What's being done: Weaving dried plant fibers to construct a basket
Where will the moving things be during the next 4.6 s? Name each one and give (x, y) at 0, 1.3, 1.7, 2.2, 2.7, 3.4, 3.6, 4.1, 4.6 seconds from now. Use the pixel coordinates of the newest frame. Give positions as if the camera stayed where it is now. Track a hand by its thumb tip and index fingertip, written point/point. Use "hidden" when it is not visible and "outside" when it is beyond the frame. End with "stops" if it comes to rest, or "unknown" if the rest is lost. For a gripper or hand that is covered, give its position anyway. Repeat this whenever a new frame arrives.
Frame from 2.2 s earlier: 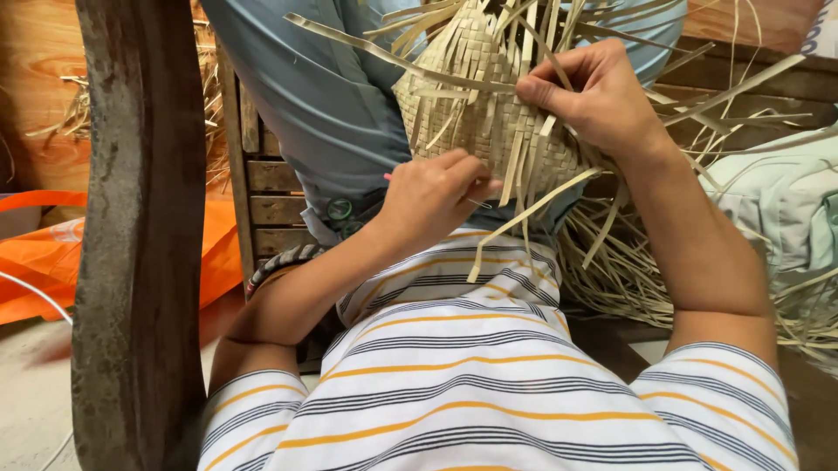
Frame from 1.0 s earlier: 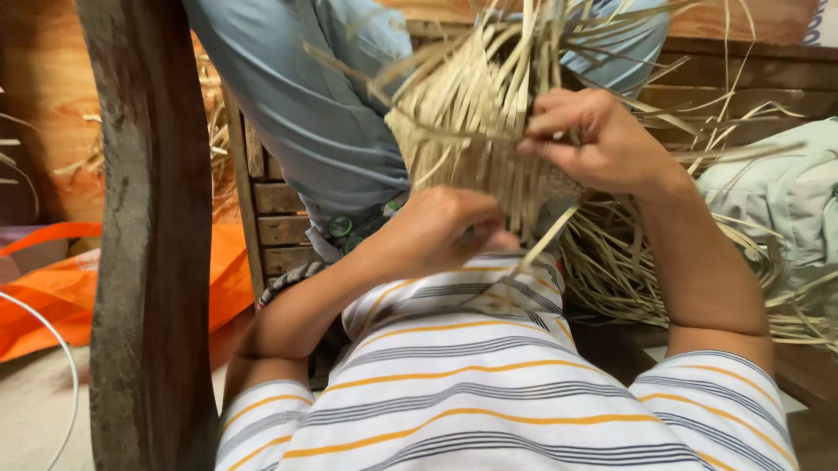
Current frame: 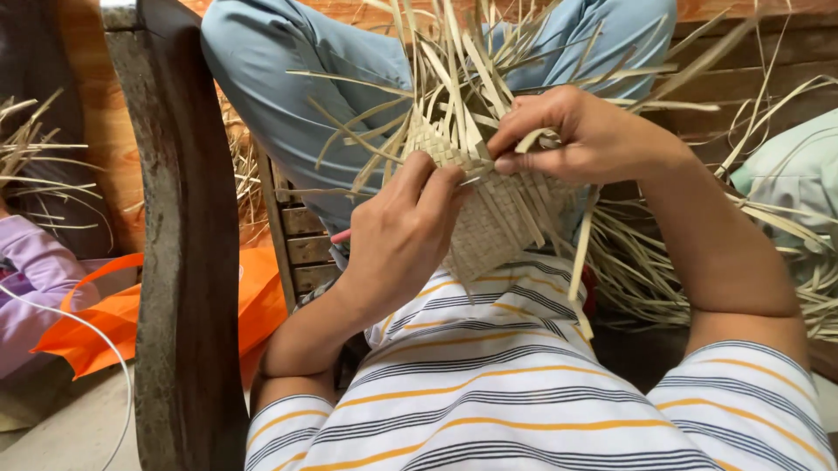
partly woven straw basket: (487, 183) (494, 170) (489, 171) (480, 171) (483, 178) (491, 183) (484, 180) (470, 176) (456, 170)
pink-handled metal weaving tool: (343, 235) hidden hidden hidden hidden hidden (344, 222) (337, 226) (334, 216)
left hand: (466, 185)/(454, 179) (468, 164)/(469, 142) (475, 174)/(472, 152) (457, 183)/(464, 154) (457, 185)/(470, 165) (446, 170)/(451, 152) (459, 188)/(442, 165) (441, 188)/(419, 173) (431, 251)/(447, 212)
right hand: (502, 174)/(486, 159) (497, 140)/(487, 133) (497, 140)/(488, 136) (482, 137)/(479, 123) (475, 144)/(484, 143) (485, 155)/(487, 149) (491, 159)/(498, 149) (455, 171)/(489, 137) (473, 150)/(485, 145)

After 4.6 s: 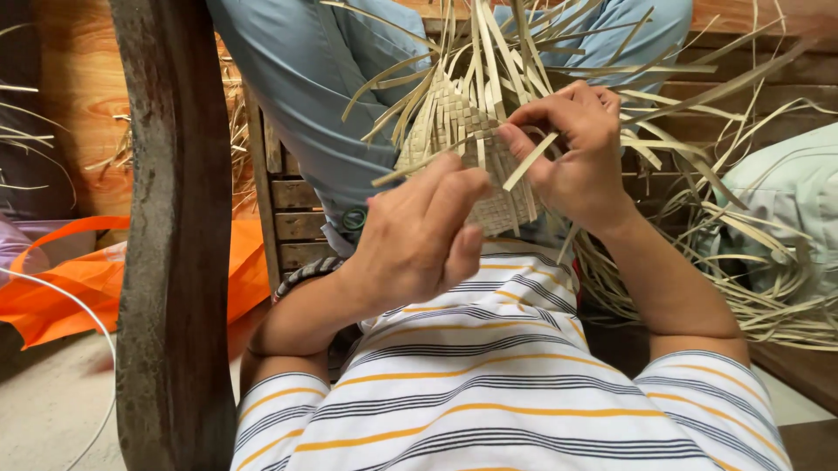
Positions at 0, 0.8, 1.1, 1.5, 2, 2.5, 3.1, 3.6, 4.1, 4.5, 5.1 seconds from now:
partly woven straw basket: (479, 150) (479, 157) (481, 158) (481, 158) (484, 148) (463, 150) (464, 148) (468, 151) (459, 159) (460, 164) (456, 166)
pink-handled metal weaving tool: (347, 189) (343, 168) (356, 188) (364, 177) (360, 168) (363, 167) (359, 168) (352, 157) (469, 94) (469, 100) (457, 102)
left hand: (476, 227)/(487, 189) (453, 143)/(459, 142) (439, 151)/(463, 136) (469, 144)/(454, 151) (460, 131)/(456, 133) (454, 128)/(453, 131) (446, 131)/(463, 126) (435, 139)/(468, 122) (467, 125)/(462, 112) (460, 127)/(448, 120) (455, 131)/(452, 127)
right hand: (500, 131)/(512, 127) (498, 135)/(508, 100) (500, 130)/(514, 99) (498, 143)/(508, 112) (539, 204)/(516, 188) (504, 126)/(509, 129) (502, 124)/(512, 133) (501, 119)/(511, 127) (494, 128)/(505, 127) (491, 133)/(493, 130) (481, 135)/(489, 127)

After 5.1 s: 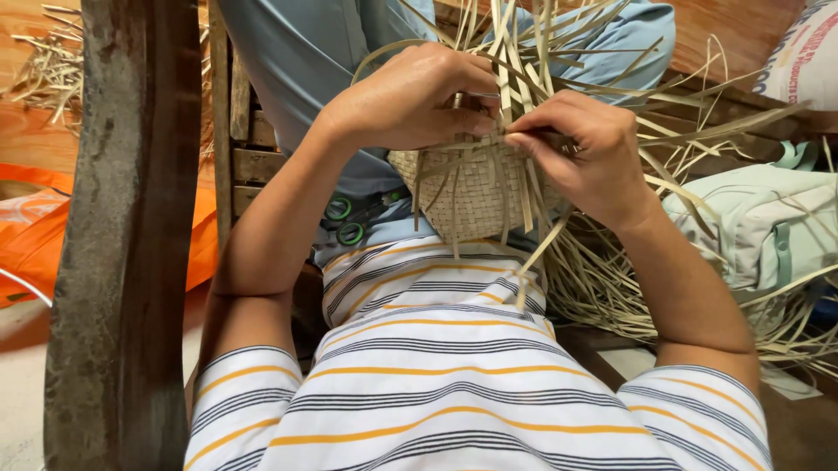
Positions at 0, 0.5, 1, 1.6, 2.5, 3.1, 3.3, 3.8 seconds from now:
partly woven straw basket: (474, 164) (483, 166) (489, 166) (495, 169) stops
pink-handled metal weaving tool: (487, 97) (478, 110) (485, 115) (481, 123) (489, 132) (448, 137) (428, 137) (427, 130)
left hand: (479, 128)/(477, 122) (487, 138)/(485, 140) (483, 131)/(464, 130) (488, 133)/(478, 134) (479, 132)/(483, 135) (479, 132)/(480, 138) (457, 133)/(475, 135) (468, 135)/(469, 130)
right hand: (505, 136)/(515, 129) (500, 139)/(505, 131) (506, 132)/(515, 132) (505, 132)/(513, 141) (512, 140)/(523, 147) (515, 142)/(523, 149) (515, 138)/(520, 145) (510, 137)/(521, 140)

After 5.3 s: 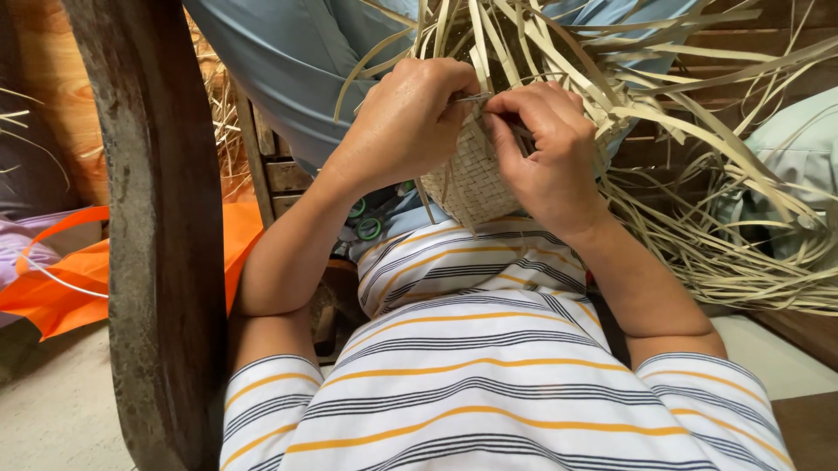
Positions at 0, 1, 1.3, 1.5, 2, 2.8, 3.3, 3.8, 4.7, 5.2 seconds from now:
partly woven straw basket: (487, 150) (485, 147) (494, 137) (492, 127) (484, 131) (484, 132) (485, 130) (479, 125) (470, 129) (462, 132)
pink-handled metal weaving tool: (465, 98) (463, 108) (332, 145) (351, 177) (343, 165) (338, 175) (358, 139) (359, 141) (351, 139) (385, 127)
left hand: (439, 108)/(457, 118) (469, 119)/(472, 110) (494, 113)/(440, 64) (439, 117)/(449, 122) (442, 126)/(462, 119) (445, 123)/(464, 117) (454, 115)/(468, 113) (467, 111)/(470, 107) (457, 106)/(453, 118) (427, 169)/(404, 170)
right hand: (490, 115)/(491, 106) (490, 115)/(507, 68) (504, 103)/(526, 88) (519, 97)/(538, 92) (527, 116)/(554, 109) (512, 110)/(559, 79) (509, 114)/(557, 82) (547, 129)/(556, 135) (499, 109)/(501, 104) (501, 82)/(505, 81)

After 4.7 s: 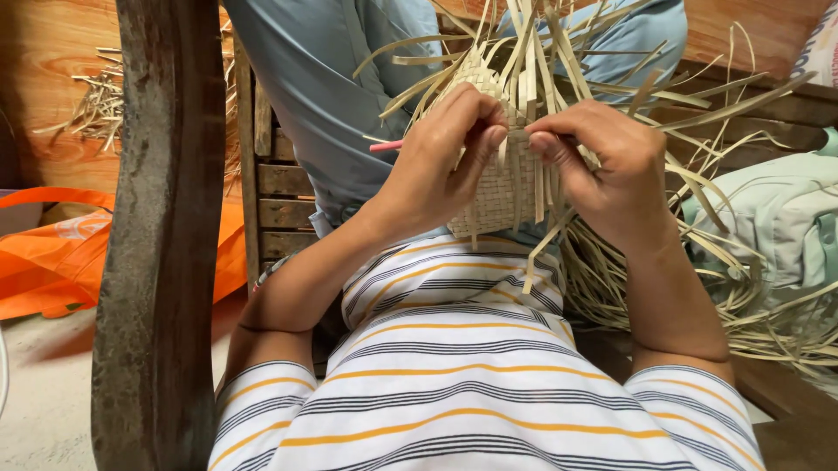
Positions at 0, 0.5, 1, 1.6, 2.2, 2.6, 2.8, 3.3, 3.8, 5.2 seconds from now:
partly woven straw basket: (503, 150) (490, 153) (528, 158) (542, 157) (537, 160) (538, 157) (538, 158) (527, 161) (502, 167) (481, 142)
pink-handled metal weaving tool: (389, 145) (414, 140) (422, 139) (422, 139) (422, 139) (422, 139) (422, 139) (422, 139) (422, 139) (367, 126)
green and black scissors: hidden hidden (385, 232) (453, 176) (464, 176) (466, 175) (461, 177) (380, 261) (404, 222) (371, 225)
left hand: (500, 127)/(491, 138) (449, 183)/(430, 181) (357, 266)/(358, 244) (396, 235)/(408, 155) (399, 234)/(421, 167) (400, 232)/(425, 170) (400, 233)/(416, 186) (314, 285)/(333, 275) (375, 220)/(382, 219) (447, 126)/(478, 113)
right hand: (528, 136)/(530, 133) (532, 114)/(535, 114) (554, 112)/(553, 102) (567, 136)/(569, 126) (556, 148)/(557, 136) (557, 145)/(564, 133) (555, 139)/(562, 135) (578, 107)/(586, 112) (564, 108)/(566, 105) (532, 115)/(538, 124)

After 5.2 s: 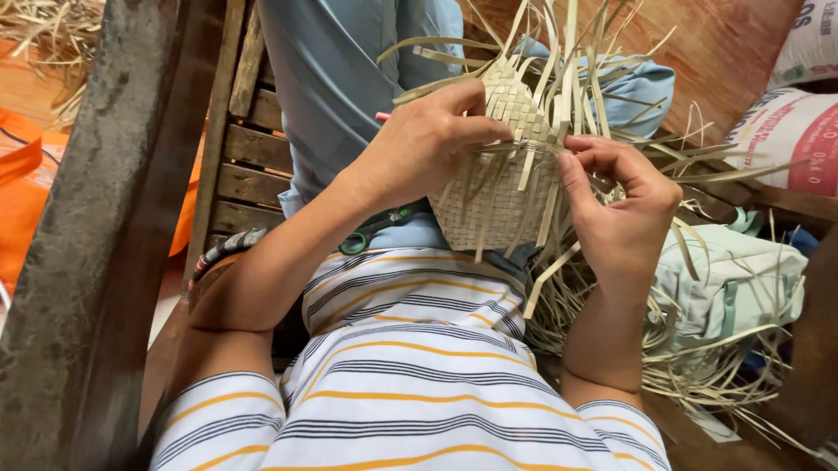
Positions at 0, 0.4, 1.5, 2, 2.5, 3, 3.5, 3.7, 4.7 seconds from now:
partly woven straw basket: (504, 164) (501, 163) (487, 166) (472, 174) (478, 179) (502, 180) (522, 188) stops
pink-handled metal weaving tool: (386, 118) (375, 144) (351, 102) (515, 114) (521, 120) hidden hidden hidden hidden
left hand: (470, 138)/(507, 134) (471, 146)/(473, 148) (468, 146)/(466, 142) (503, 145)/(488, 133) (506, 148)/(509, 146) (506, 191)/(507, 184) (527, 186)/(519, 194) (535, 201)/(534, 200) (416, 156)/(424, 135)
right hand: (565, 151)/(569, 161) (558, 151)/(563, 156) (538, 155)/(543, 159) (517, 161)/(529, 160) (533, 161)/(543, 170) (537, 177)/(583, 149) (531, 191)/(574, 170) (535, 207)/(548, 175) (543, 198)/(571, 187)

